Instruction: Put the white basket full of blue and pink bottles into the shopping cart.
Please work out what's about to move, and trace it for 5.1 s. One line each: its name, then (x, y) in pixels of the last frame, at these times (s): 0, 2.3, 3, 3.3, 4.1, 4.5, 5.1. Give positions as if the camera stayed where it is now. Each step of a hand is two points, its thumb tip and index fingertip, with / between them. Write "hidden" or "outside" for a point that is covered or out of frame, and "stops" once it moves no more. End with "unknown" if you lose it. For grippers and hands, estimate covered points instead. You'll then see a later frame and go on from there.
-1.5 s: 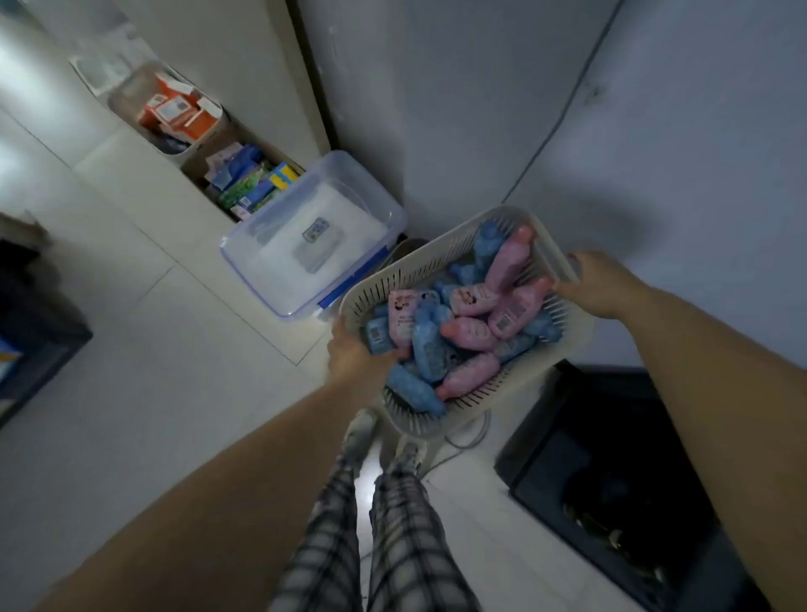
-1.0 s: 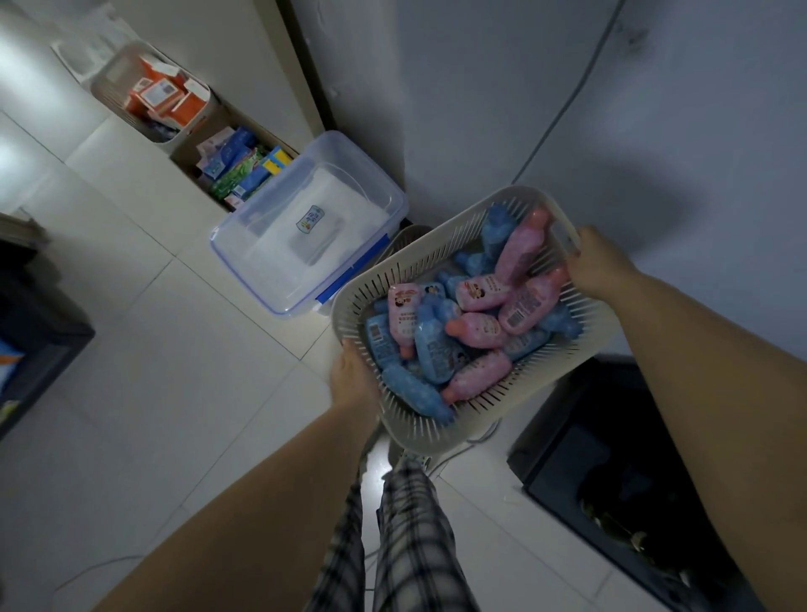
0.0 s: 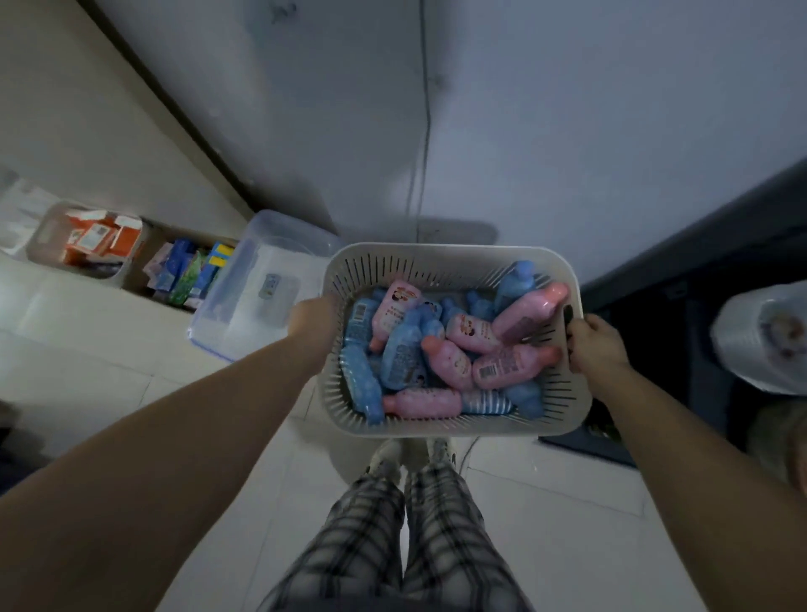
white basket of blue and pink bottles: (454, 341) outside outside outside hidden hidden hidden
left hand: (335, 296)/(342, 310) outside outside outside unknown
right hand: (577, 326)/(568, 337) outside outside outside unknown

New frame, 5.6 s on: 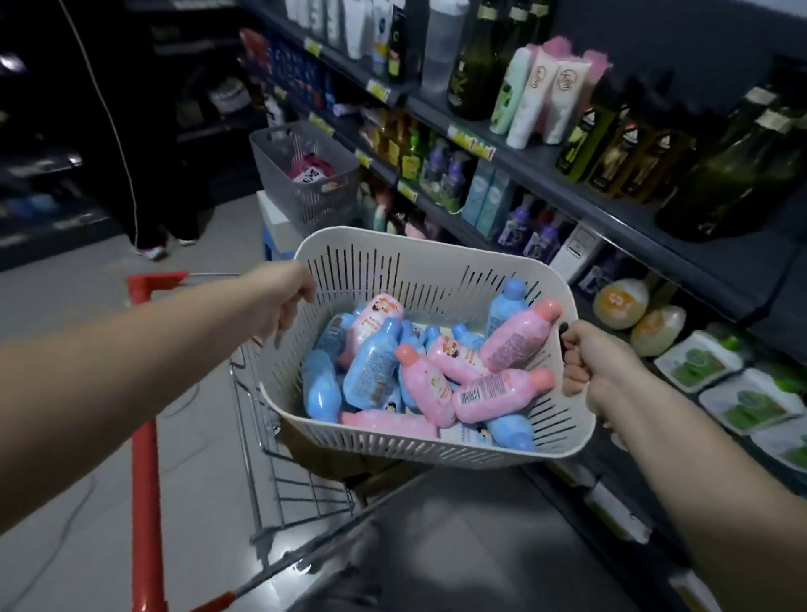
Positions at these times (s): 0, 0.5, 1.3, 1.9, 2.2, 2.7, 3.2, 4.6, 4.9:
white basket of blue and pink bottles: (425, 347) (387, 318) (374, 317) (353, 341) (354, 337) (350, 340) (348, 342) (365, 351) (365, 351)
left hand: (303, 302)/(286, 285) (276, 347)/(267, 337) (347, 407)/(344, 401) (378, 416)/(372, 411) (384, 408)/(381, 409) (384, 412)/(380, 408) (369, 418)/(362, 419) (277, 433)/(283, 438) (118, 534)/(112, 532)
right hand: (563, 339)/(582, 346) (458, 267)/(463, 269) (354, 240)/(361, 245) (301, 274)/(308, 281) (302, 270)/(310, 275) (298, 275)/(303, 277) (306, 276)/(310, 275) (237, 386)/(203, 366) (127, 491)/(73, 470)

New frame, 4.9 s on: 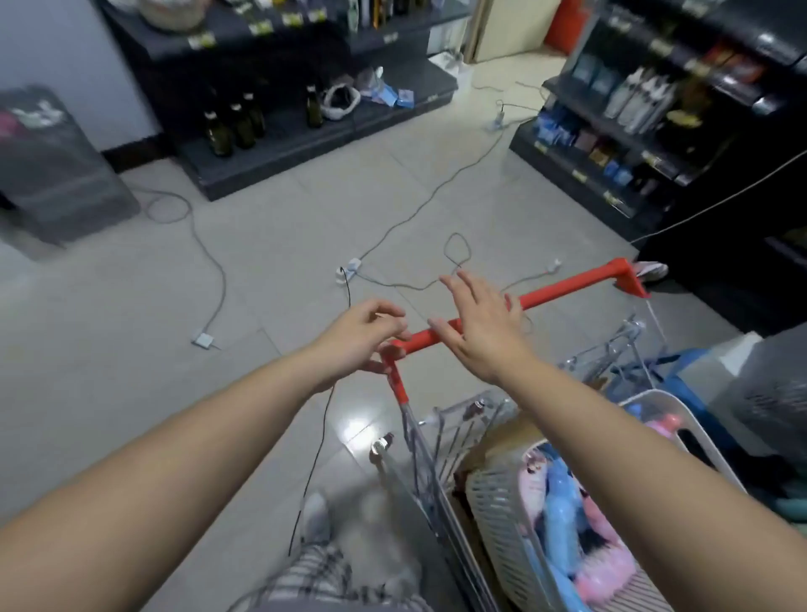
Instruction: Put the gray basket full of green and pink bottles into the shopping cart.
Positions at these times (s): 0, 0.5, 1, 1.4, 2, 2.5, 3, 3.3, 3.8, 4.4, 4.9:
gray basket of green and pink bottles: (50, 145) (50, 145) (50, 145) (50, 145) (50, 145) (50, 145) (50, 145) (50, 145) (50, 145) (50, 145) (27, 154)
left hand: (404, 321)/(405, 316) (164, 255)/(147, 203) outside outside outside outside outside outside outside outside outside
right hand: (432, 315)/(444, 276) (231, 227)/(247, 187) (111, 184)/(106, 128) (74, 82)/(62, 32) outside outside outside outside outside outside (2, 80)/outside

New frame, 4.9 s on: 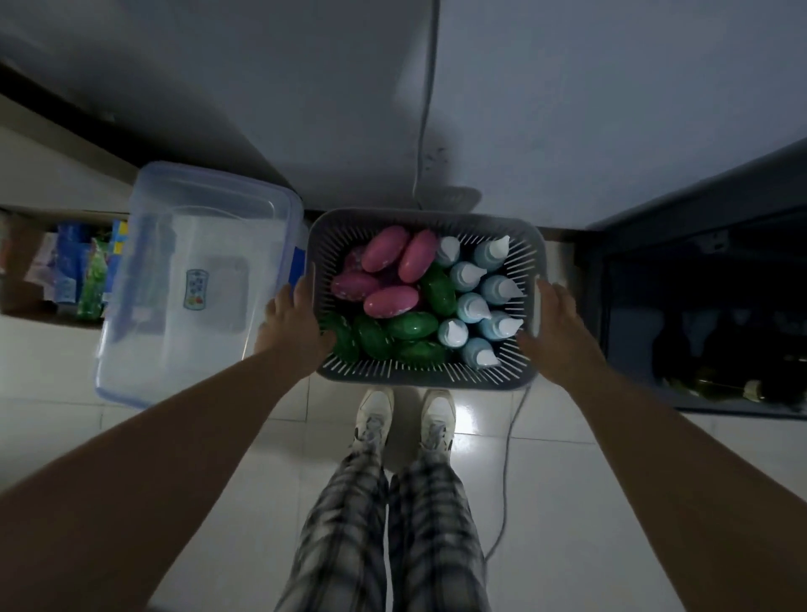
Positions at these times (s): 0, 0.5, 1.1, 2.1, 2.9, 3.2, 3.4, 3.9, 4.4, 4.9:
gray basket of green and pink bottles: (426, 299) (424, 307) (447, 362) outside outside outside outside outside outside outside
left hand: (337, 334)/(309, 276) (322, 288)/(317, 291) (321, 317)/(317, 330) outside outside outside outside outside unknown
right hand: (519, 337)/(541, 278) (524, 306)/(519, 311) (590, 393)/(586, 413) outside outside outside outside outside outside unknown

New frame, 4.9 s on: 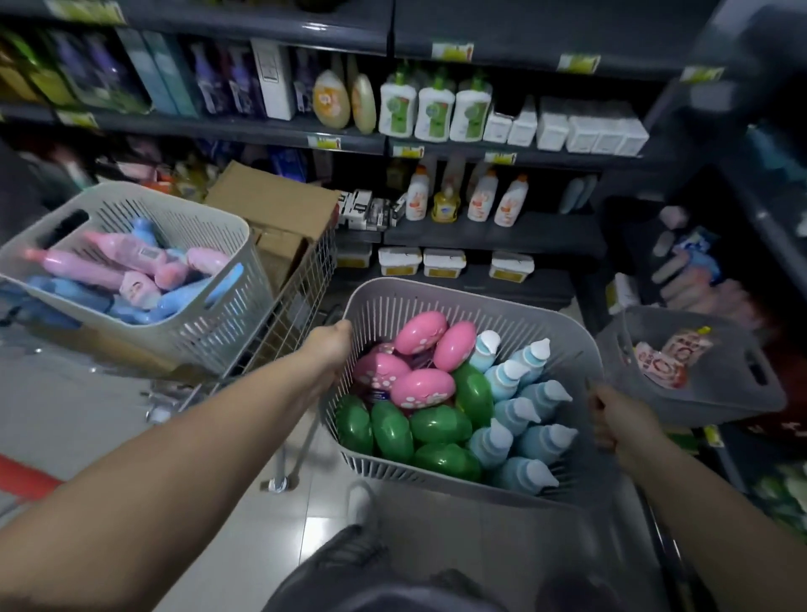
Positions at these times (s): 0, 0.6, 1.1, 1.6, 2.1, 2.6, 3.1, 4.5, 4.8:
gray basket of green and pink bottles: (467, 394) (401, 178) (303, 92) (229, 104) (228, 155) (232, 165) (236, 164) (236, 157) (236, 157)
left hand: (345, 325)/(350, 344) (295, 109)/(294, 119) (188, 67)/(190, 72) (128, 54)/(130, 69) (154, 108)/(157, 132) (164, 123)/(155, 136) (177, 140)/(142, 123) (237, 159)/(190, 137) (206, 167)/(154, 165)
right hand: (591, 388)/(603, 403) (504, 177)/(518, 175) (392, 59)/(402, 47) (310, 98)/(316, 92) (291, 160)/(291, 151) (290, 177)/(288, 170) (289, 174)/(286, 167) (253, 144)/(227, 109) (240, 149)/(205, 114)

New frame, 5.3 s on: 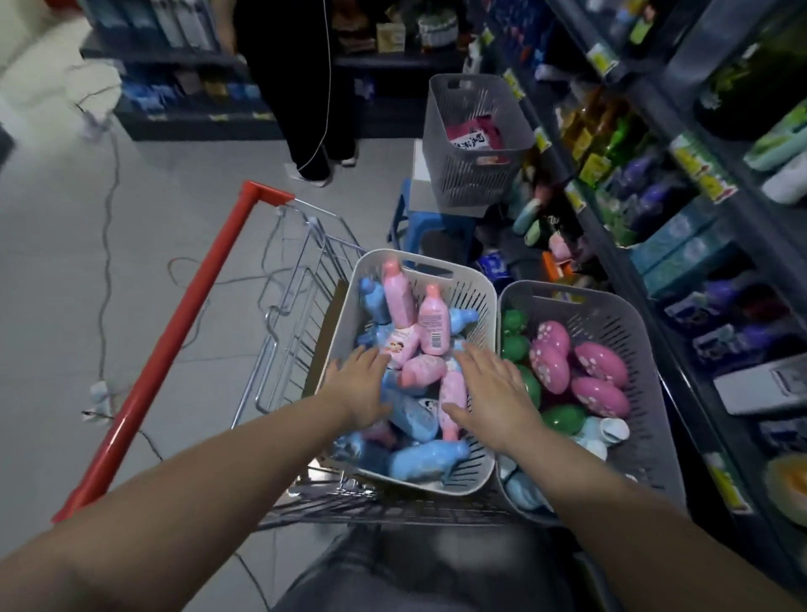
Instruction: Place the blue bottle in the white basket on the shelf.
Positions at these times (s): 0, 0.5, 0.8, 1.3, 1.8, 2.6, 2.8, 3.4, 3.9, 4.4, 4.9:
small blue bottle: (410, 414) (406, 414) (406, 423) (400, 403) (415, 407) (411, 373) (424, 350) (632, 290) outside outside outside
small blue bottle: (426, 461) (407, 453) (408, 463) (405, 437) (411, 446) (428, 392) (451, 362) (694, 344) outside hidden outside
left hand: (393, 404)/(386, 348) (389, 429)/(393, 381) (395, 438)/(394, 397) (399, 409)/(386, 392) (398, 427)/(394, 416) (418, 366)/(419, 390) (432, 341)/(437, 361) (668, 338)/(660, 309) outside unknown
right hand: (444, 398)/(455, 345) (436, 434)/(432, 427) (449, 497)/(445, 474) (406, 434)/(418, 430) (405, 442)/(420, 424) (449, 366)/(438, 370) (476, 329)/(457, 340) (682, 335)/(707, 314) outside unknown

